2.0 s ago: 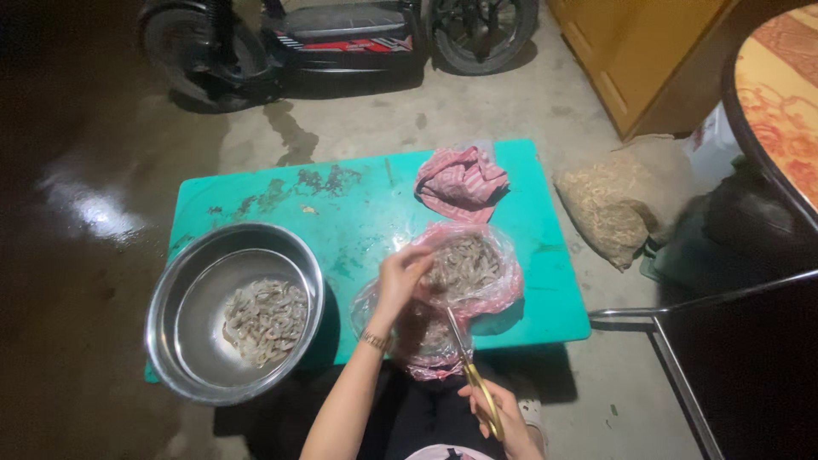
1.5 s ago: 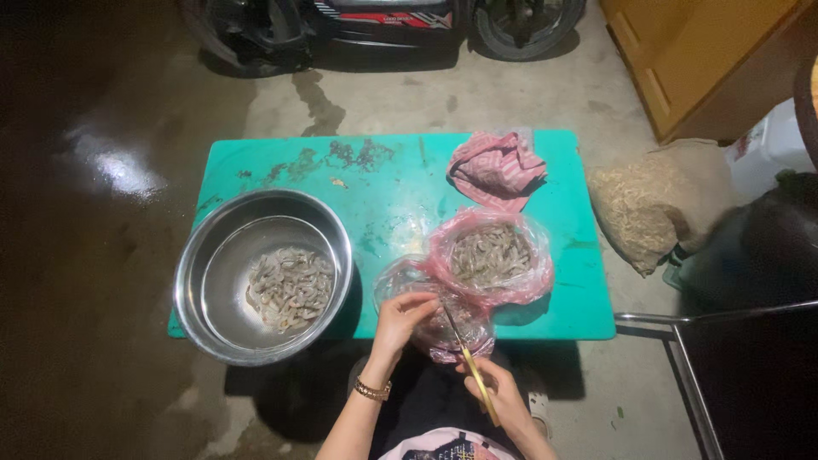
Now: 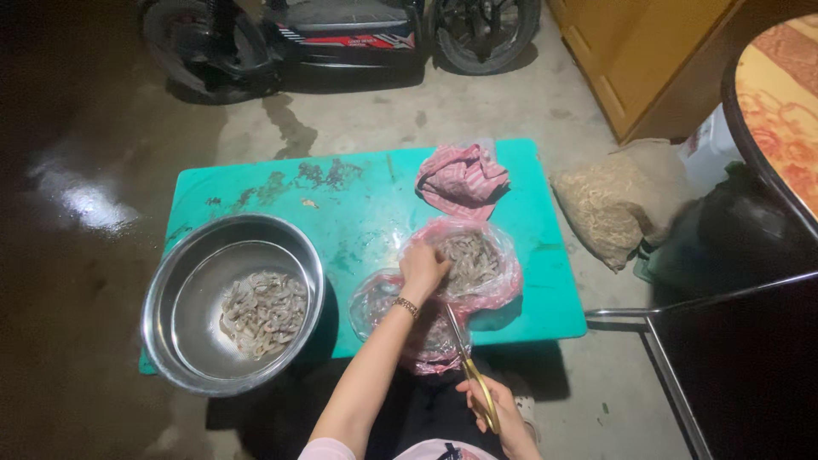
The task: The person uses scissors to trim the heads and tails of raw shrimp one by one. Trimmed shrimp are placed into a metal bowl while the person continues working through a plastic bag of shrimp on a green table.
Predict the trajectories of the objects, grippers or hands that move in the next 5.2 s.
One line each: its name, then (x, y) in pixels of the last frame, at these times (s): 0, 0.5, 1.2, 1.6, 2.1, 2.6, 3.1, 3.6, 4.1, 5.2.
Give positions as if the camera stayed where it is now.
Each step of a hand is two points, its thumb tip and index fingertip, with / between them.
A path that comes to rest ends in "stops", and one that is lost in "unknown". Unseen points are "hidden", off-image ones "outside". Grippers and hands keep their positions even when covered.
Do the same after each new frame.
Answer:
gold-handled scissors: (468, 364) (469, 365) (447, 360) (444, 360) (445, 357) (448, 361) (466, 360) (460, 364) (445, 366) (450, 362)
raw shrimp: hidden (443, 248) (415, 317) (406, 314) (383, 311) hidden hidden hidden hidden hidden
raw shrimp: hidden hidden hidden hidden hidden hidden hidden (420, 277) (413, 321) hidden
left hand: (448, 264)/(439, 262) (442, 248)/(439, 242) (410, 316)/(412, 310) (404, 318)/(403, 313) (376, 315)/(384, 306) (342, 290)/(328, 271) (458, 249)/(458, 250) (417, 283)/(417, 272) (408, 323)/(409, 316) (382, 287)/(380, 278)
right hand: (473, 385)/(461, 391) (473, 385)/(461, 389) (447, 388)/(443, 378) (448, 383)/(442, 386) (453, 378)/(442, 381) (455, 379)/(444, 385) (474, 378)/(459, 388) (465, 393)/(454, 385) (445, 395)/(441, 388) (458, 377)/(446, 384)

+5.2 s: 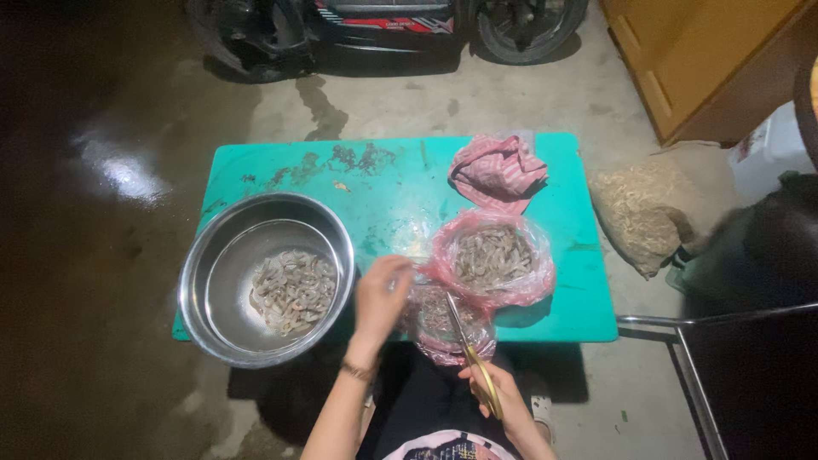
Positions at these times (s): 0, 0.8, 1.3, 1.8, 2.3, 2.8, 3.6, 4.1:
gold-handled scissors: (469, 354) (480, 357) (478, 356) (463, 355) (461, 351) (467, 350) (476, 359) (485, 357)
raw shrimp: hidden hidden (445, 253) (434, 307) (425, 307) hidden hidden hidden
left hand: (408, 274)/(407, 265) (479, 250)/(476, 240) (441, 257)/(438, 246) (431, 311)/(430, 303) (422, 308)/(422, 301) (368, 281)/(360, 262) (496, 239)/(502, 234) (443, 264)/(443, 260)
right hand: (477, 370)/(463, 376) (484, 375)/(472, 383) (482, 380)/(472, 375) (461, 379)/(456, 375) (463, 369)/(455, 376) (474, 368)/(462, 374) (480, 379)/(469, 387) (491, 381)/(476, 374)

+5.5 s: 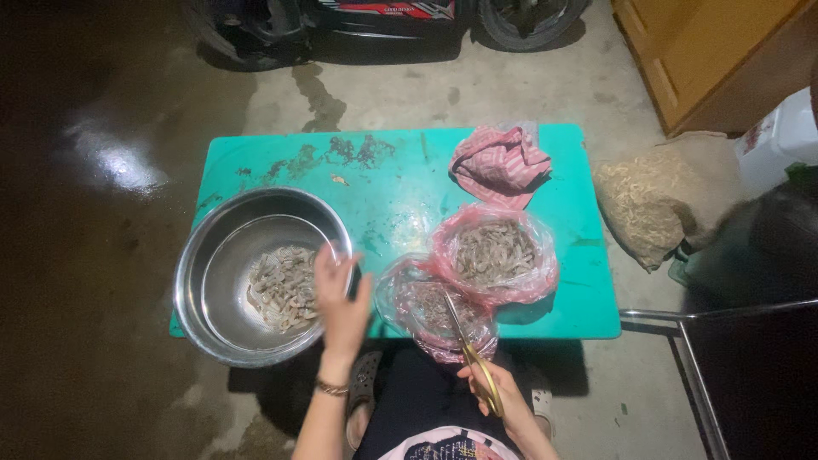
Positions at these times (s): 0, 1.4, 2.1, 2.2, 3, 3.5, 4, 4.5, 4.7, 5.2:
gold-handled scissors: (468, 351) (477, 353) (490, 351) (493, 347) (462, 349) (468, 346) (486, 350) (488, 353) (487, 352) (487, 338)
raw shrimp: hidden (478, 220) (483, 223) (468, 237) (433, 306) hidden hidden hidden hidden hidden
left hand: (372, 276)/(361, 256) (473, 222)/(475, 213) (480, 226)/(478, 219) (463, 242)/(463, 232) (432, 311)/(432, 305) (352, 289)/(345, 274) (466, 259)/(463, 254) (469, 253)/(462, 251) (457, 247)/(452, 242) (451, 248)/(453, 241)
right hand: (476, 366)/(462, 377) (480, 374)/(469, 382) (496, 373)/(479, 373) (496, 371)/(480, 366) (465, 371)/(459, 376) (475, 365)/(464, 371) (493, 369)/(478, 379) (493, 372)/(478, 380) (490, 374)/(477, 376) (485, 358)/(476, 356)

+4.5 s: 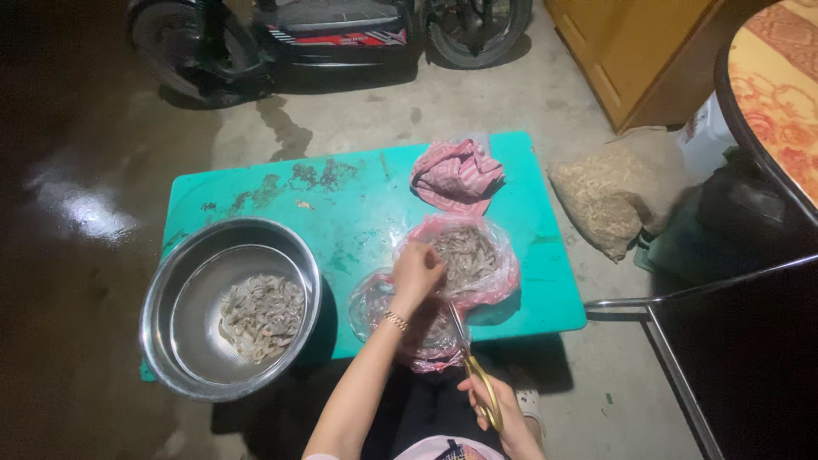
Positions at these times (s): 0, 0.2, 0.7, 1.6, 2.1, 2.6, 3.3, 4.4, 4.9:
gold-handled scissors: (470, 360) (469, 359) (467, 344) (475, 342) (468, 352) (443, 367) (446, 356) (460, 362) (460, 358)
raw shrimp: hidden (432, 263) (428, 262) (432, 248) (397, 298) (402, 320) (398, 323) hidden hidden
left hand: (442, 264)/(435, 262) (428, 259)/(423, 254) (422, 260)/(424, 254) (430, 243)/(432, 237) (391, 299)/(394, 291) (394, 324)/(397, 317) (392, 324)/(395, 316) (436, 271)/(434, 267) (441, 253)/(441, 245)
right hand: (477, 379)/(464, 389) (473, 381)/(462, 385) (467, 365)/(459, 364) (478, 364)/(466, 365) (472, 376)/(460, 372) (442, 395)/(438, 383) (450, 374)/(444, 381) (467, 384)/(458, 392) (468, 380)/(457, 386)

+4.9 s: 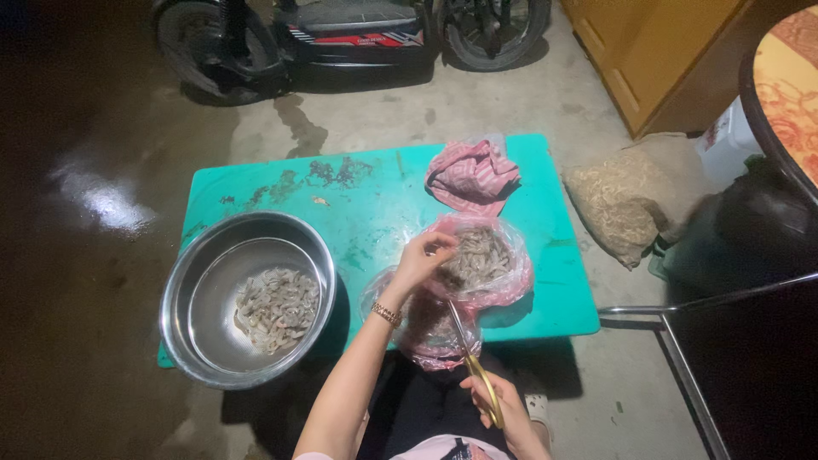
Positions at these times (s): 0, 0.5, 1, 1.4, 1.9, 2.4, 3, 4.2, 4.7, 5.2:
gold-handled scissors: (469, 359) (477, 359) (456, 362) (452, 359) (452, 361) (462, 357) (473, 357) (479, 360) (462, 361) (458, 357)
raw shrimp: (455, 248) (451, 256) (420, 313) (412, 316) (417, 318) (355, 308) hidden hidden hidden hidden
raw shrimp: hidden hidden hidden hidden hidden hidden hidden (439, 254) (430, 310) (424, 313)
left hand: (453, 254)/(453, 245) (449, 257)/(444, 253) (415, 314)/(412, 309) (411, 318)/(409, 314) (414, 323)/(417, 317) (351, 316)/(352, 306) (381, 292)/(378, 277) (437, 258)/(437, 250) (425, 314)/(427, 307) (419, 316)/(423, 310)
right hand: (476, 381)/(465, 387) (481, 380)/(469, 384) (454, 389)/(450, 378) (456, 380)/(450, 386) (455, 386)/(450, 384) (466, 380)/(460, 385) (477, 376)/(468, 380) (480, 382)/(471, 378) (460, 388)/(454, 376) (461, 378)/(458, 382)

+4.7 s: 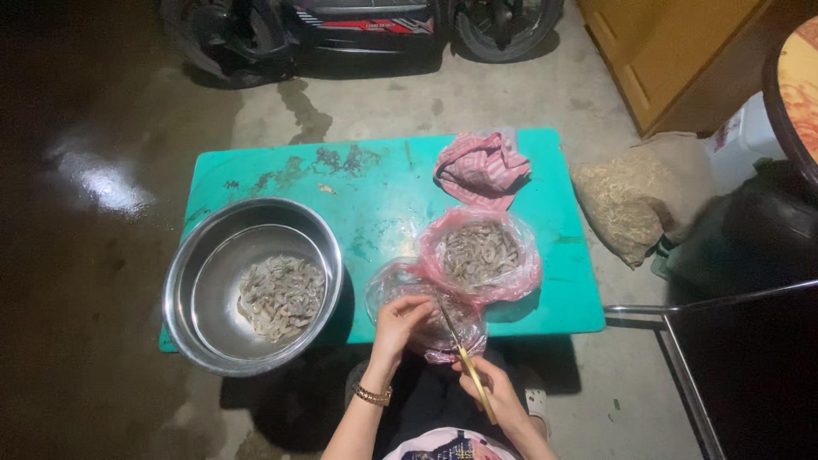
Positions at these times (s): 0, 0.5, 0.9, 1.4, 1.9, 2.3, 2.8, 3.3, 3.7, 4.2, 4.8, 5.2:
gold-handled scissors: (464, 354) (460, 350) (460, 345) (465, 349) (474, 354) (475, 360) (474, 355) (455, 352) (457, 351) (461, 344) (446, 341) (445, 333)
raw shrimp: (433, 303) (427, 305) (401, 300) hidden hidden hidden hidden hidden hidden hidden hidden hidden
raw shrimp: hidden hidden hidden hidden hidden hidden (439, 266) (423, 308) (422, 309) hidden hidden hidden
left hand: (428, 306)/(430, 300) (422, 308)/(426, 303) (398, 304)/(396, 295) (345, 280)/(343, 276) (438, 289)/(441, 274) (458, 256)/(460, 252) (435, 268)/(436, 263) (419, 311)/(421, 308) (420, 310)/(421, 305) (312, 287)/(301, 274) (398, 337)/(388, 332) (400, 336)/(404, 329)
right hand: (461, 381)/(455, 369) (463, 371)/(459, 375) (469, 366)/(459, 372) (474, 369)/(462, 375) (477, 376)/(468, 380) (476, 382)/(468, 388) (477, 381)/(468, 373) (459, 378)/(450, 375) (461, 372)/(454, 377) (457, 368)/(459, 367) (452, 366)/(469, 342) (447, 361)/(467, 338)

